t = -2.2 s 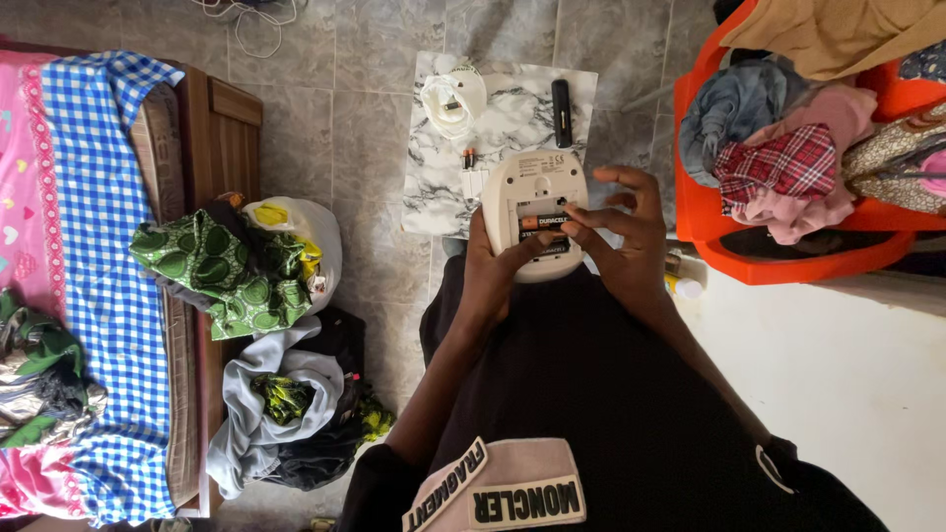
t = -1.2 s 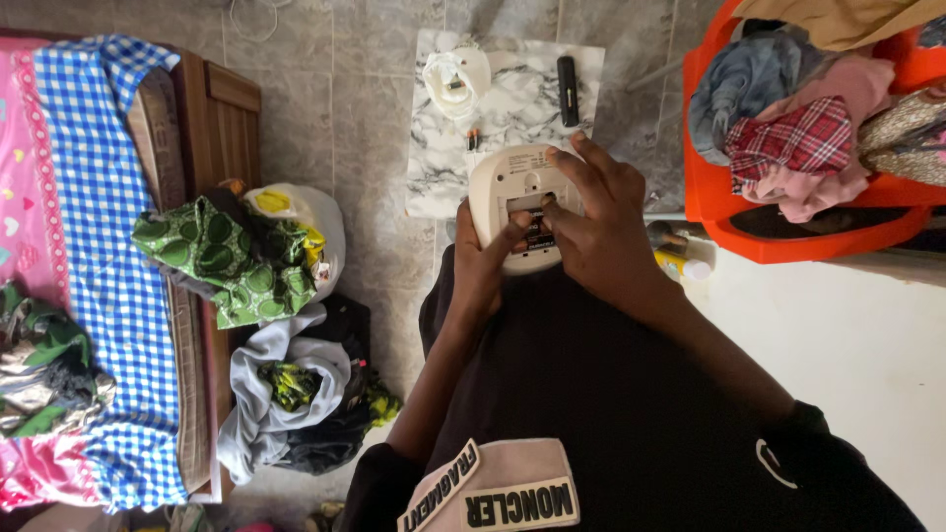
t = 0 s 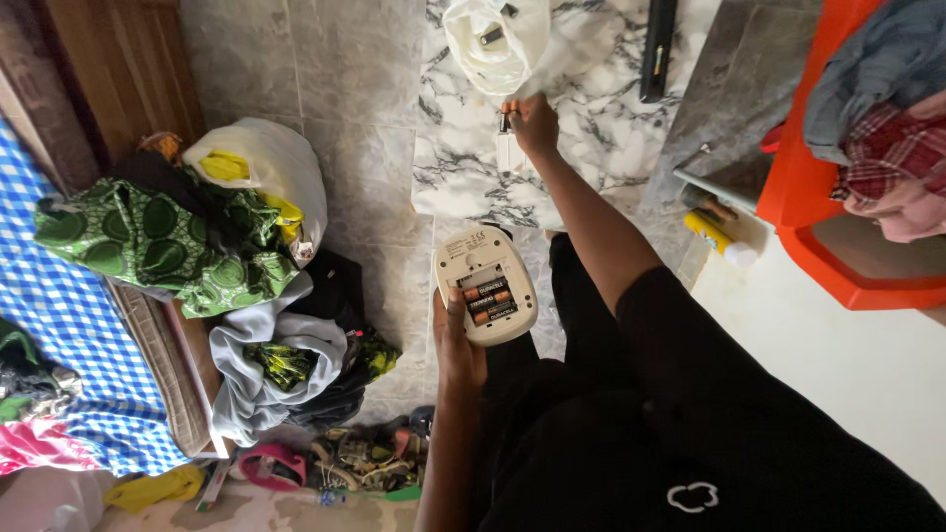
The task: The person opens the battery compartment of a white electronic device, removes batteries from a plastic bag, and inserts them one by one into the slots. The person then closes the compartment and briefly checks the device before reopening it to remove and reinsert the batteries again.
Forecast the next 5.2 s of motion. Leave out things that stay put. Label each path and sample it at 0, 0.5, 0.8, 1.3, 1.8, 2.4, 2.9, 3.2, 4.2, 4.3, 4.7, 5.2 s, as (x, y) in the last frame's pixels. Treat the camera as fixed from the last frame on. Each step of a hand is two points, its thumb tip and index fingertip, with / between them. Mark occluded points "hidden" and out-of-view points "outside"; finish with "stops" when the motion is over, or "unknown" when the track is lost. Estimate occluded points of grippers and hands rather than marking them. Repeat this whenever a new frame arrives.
white blood pressure monitor: (485, 284) (477, 277) (489, 279) (619, 337) (717, 374) (730, 365) (739, 367) (750, 381) (740, 389) (743, 392) (765, 412) (769, 391)
black and copper AA battery: (511, 117) (535, 123) (559, 171) (646, 331) (732, 364) (729, 344) (728, 340) (759, 381) (743, 376) (749, 379) (777, 401) (767, 351)
black and copper AA battery: (495, 312) (484, 302) (496, 306) (622, 370) (720, 411) (724, 396) (725, 396) (726, 409) (727, 420) (732, 423) (746, 444) (749, 422)
left hand: (453, 292)/(462, 271) (443, 284)/(454, 263) (434, 286)/(466, 256) (575, 347)/(562, 289) (719, 422)/(709, 357) (715, 406)/(719, 378) (728, 410)/(716, 368) (731, 426)/(731, 392) (723, 412)/(704, 401) (727, 415)/(710, 404) (754, 443)/(736, 417) (756, 410)/(738, 390)
right hand: (505, 102)/(521, 94) (527, 99)/(543, 95) (569, 161)/(567, 142) (665, 336)/(677, 312) (735, 361)/(767, 342) (769, 355)/(785, 268) (777, 356)/(808, 262) (779, 367)/(814, 262) (785, 395)/(814, 292) (789, 401)/(821, 297) (807, 420)/(860, 313) (823, 404)/(870, 296)

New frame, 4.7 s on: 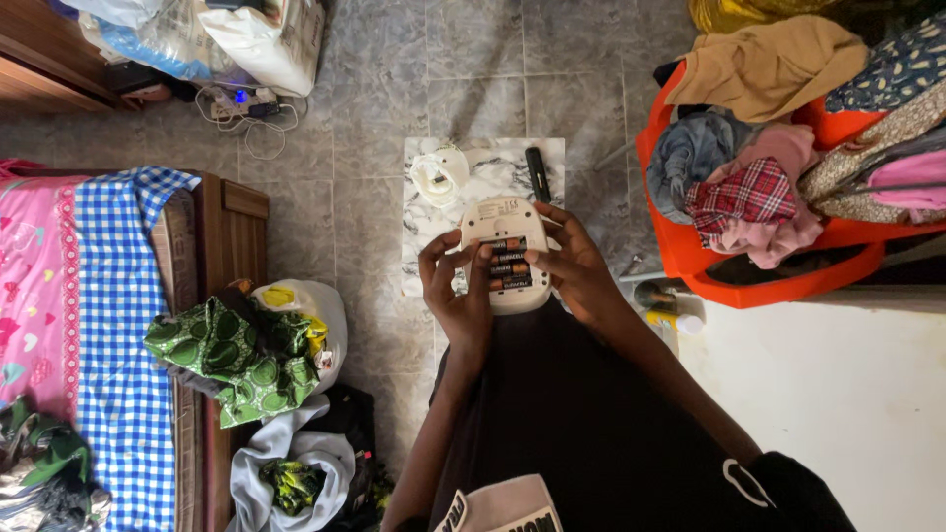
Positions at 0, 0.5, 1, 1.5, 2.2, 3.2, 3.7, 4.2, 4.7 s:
white blood pressure monitor: (506, 254) (505, 244) (506, 245) (502, 247) (505, 240) (444, 269) (432, 275) (433, 265) (429, 278)
white battery cover: (458, 264) (458, 264) (458, 264) (458, 264) (458, 264) (458, 264) (458, 264) (472, 266) (478, 247)
black and copper AA battery: (506, 244) (506, 233) (507, 237) (504, 237) (508, 230) (442, 264) (430, 273) (432, 263) (427, 273)
black and copper AA battery: (510, 282) (509, 272) (512, 274) (513, 276) (513, 266) (450, 286) (435, 290) (434, 281) (432, 295)
left hand: (485, 250)/(481, 248) (483, 236)/(479, 236) (484, 240)/(483, 242) (491, 247)/(482, 249) (492, 228)/(465, 215) (427, 262)/(420, 255) (411, 266)/(412, 260) (416, 252)/(414, 253) (404, 264)/(405, 263)
right hand: (531, 258)/(537, 205) (533, 245)/(540, 198) (534, 248)/(544, 200) (533, 250)/(538, 203) (535, 242)/(541, 199) (487, 277)/(491, 235) (468, 274)/(467, 246) (476, 274)/(484, 260) (487, 256)/(491, 253)

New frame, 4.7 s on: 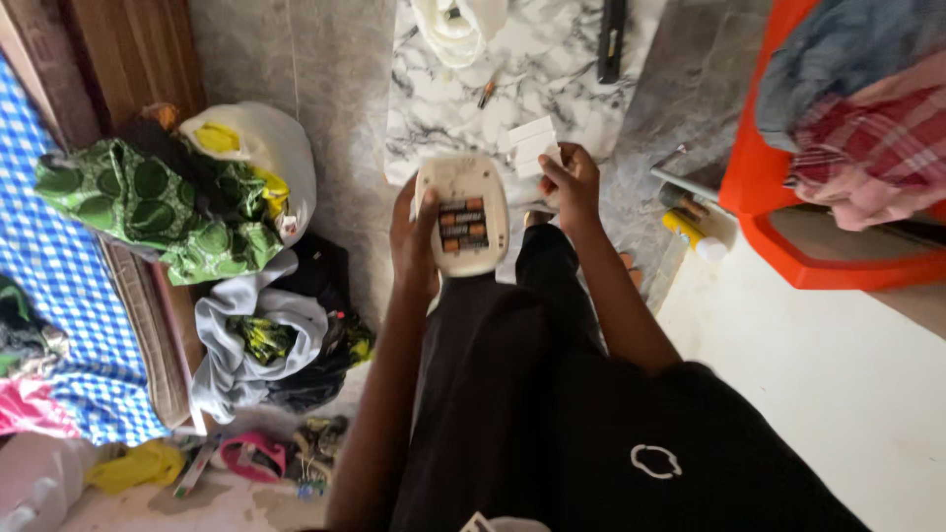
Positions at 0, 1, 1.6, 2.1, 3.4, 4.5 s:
white blood pressure monitor: (463, 214) (625, 444) (653, 440) (655, 432) (651, 435) (654, 511)
white battery cover: (534, 146) (658, 323) (653, 358) (641, 347) (634, 342) (635, 357)
black and copper AA battery: (461, 205) (563, 299) hidden hidden hidden hidden
black and copper AA battery: (466, 242) (585, 348) (614, 344) hidden hidden hidden
left hand: (430, 198)/(429, 176) (531, 308)/(515, 240) (559, 296)/(549, 225) (575, 290)/(556, 215) (571, 297)/(553, 226) (621, 336)/(519, 240)
right hand: (544, 159)/(549, 152) (689, 337)/(759, 267) (700, 351)/(722, 329) (683, 331)/(703, 306) (671, 329)/(683, 301) (646, 357)/(690, 305)

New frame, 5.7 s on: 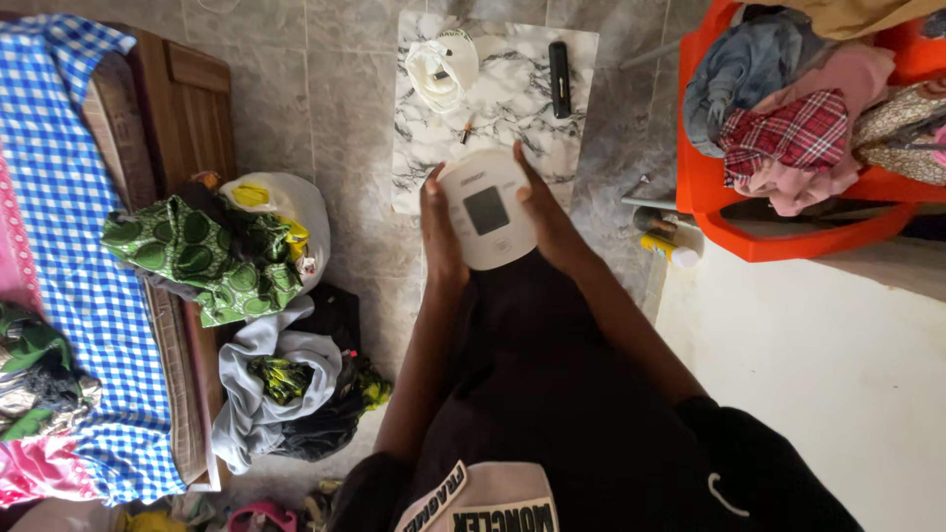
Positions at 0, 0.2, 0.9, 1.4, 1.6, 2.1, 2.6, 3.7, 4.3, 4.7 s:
white blood pressure monitor: (486, 208) (467, 203) (500, 126) (497, 101) (497, 101) (497, 101) (497, 101) (512, 131) (534, 150) (583, 123)
left hand: (426, 183)/(445, 163) (426, 199)/(423, 190) (476, 119)/(480, 125) (470, 132)/(456, 100) (471, 184)/(483, 189) (472, 225)/(479, 225) (487, 143)/(467, 109) (491, 174)/(470, 114) (518, 189)/(485, 142) (555, 181)/(518, 124)
right hand: (521, 192)/(520, 147) (501, 204)/(504, 164) (519, 158)/(526, 132) (520, 136)/(535, 112) (525, 173)/(528, 165) (507, 208)/(501, 207) (530, 135)/(534, 129) (544, 157)/(548, 132) (587, 170)/(584, 135) (637, 150)/(651, 96)

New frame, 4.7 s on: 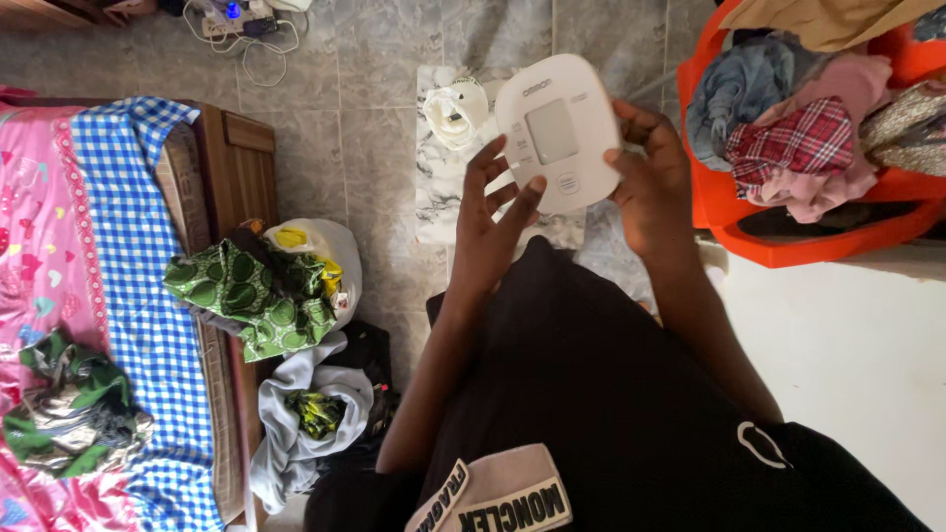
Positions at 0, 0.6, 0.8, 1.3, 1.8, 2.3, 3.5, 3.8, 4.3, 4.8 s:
white blood pressure monitor: (557, 133) (541, 118) (536, 120) (539, 119) (536, 168) (459, 213) (454, 198) (448, 212) (483, 231) (532, 201)
white battery cover: hidden (553, 144) (546, 145) (562, 143) (553, 195) (545, 170) (524, 158) stops
black and copper AA battery: hidden hidden hidden hidden (540, 162) (461, 212) (462, 204) (457, 211) (489, 220) (530, 189)
black and copper AA battery: hidden hidden hidden hidden hidden (467, 242) (465, 231) (461, 244) (491, 261) (529, 228)
left hand: (535, 185)/(502, 141) (475, 129)/(529, 104) (466, 133)/(528, 107) (474, 129)/(545, 105) (475, 171)/(539, 154) (415, 228)/(467, 205) (416, 215)/(469, 200) (406, 223)/(467, 204) (428, 231)/(491, 209) (549, 223)/(468, 171)
right hand: (611, 156)/(620, 109) (530, 231)/(527, 219) (545, 232)/(536, 230) (559, 143)/(572, 92) (546, 189)/(573, 167) (568, 165)/(562, 156) (504, 183)/(505, 182) (510, 204)/(510, 194) (534, 244)/(535, 191) (571, 217)/(584, 171)

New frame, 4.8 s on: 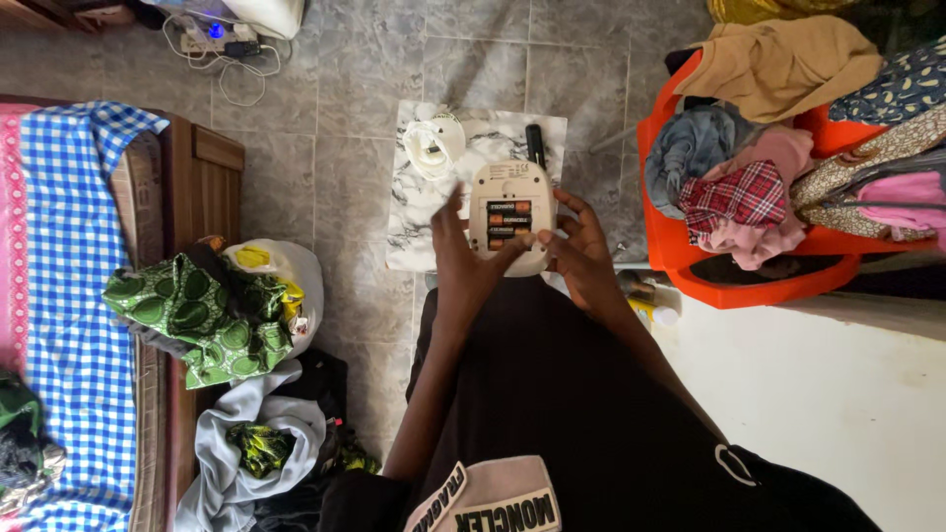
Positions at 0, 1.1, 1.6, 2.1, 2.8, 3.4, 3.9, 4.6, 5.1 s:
white blood pressure monitor: (511, 217) (516, 224) (514, 225) (524, 219) (512, 228) (514, 226) (511, 234) (507, 244) (539, 254)
black and copper AA battery: (508, 207) (511, 216) (505, 224) (519, 211) (502, 226) (506, 218) (500, 225) (499, 238) (534, 247)
left hand: (527, 238)/(451, 186) (528, 252)/(459, 192) (532, 250)/(462, 191) (530, 250)/(468, 184) (524, 253)/(461, 193) (521, 252)/(505, 218) (509, 265)/(507, 251) (506, 271)/(508, 255) (540, 275)/(550, 252)
right hand: (547, 235)/(558, 194) (542, 254)/(562, 199) (536, 259)/(559, 200) (548, 246)/(572, 194) (532, 258)/(556, 202) (535, 251)/(558, 200) (523, 256)/(546, 208) (526, 266)/(545, 227) (563, 274)/(576, 236)

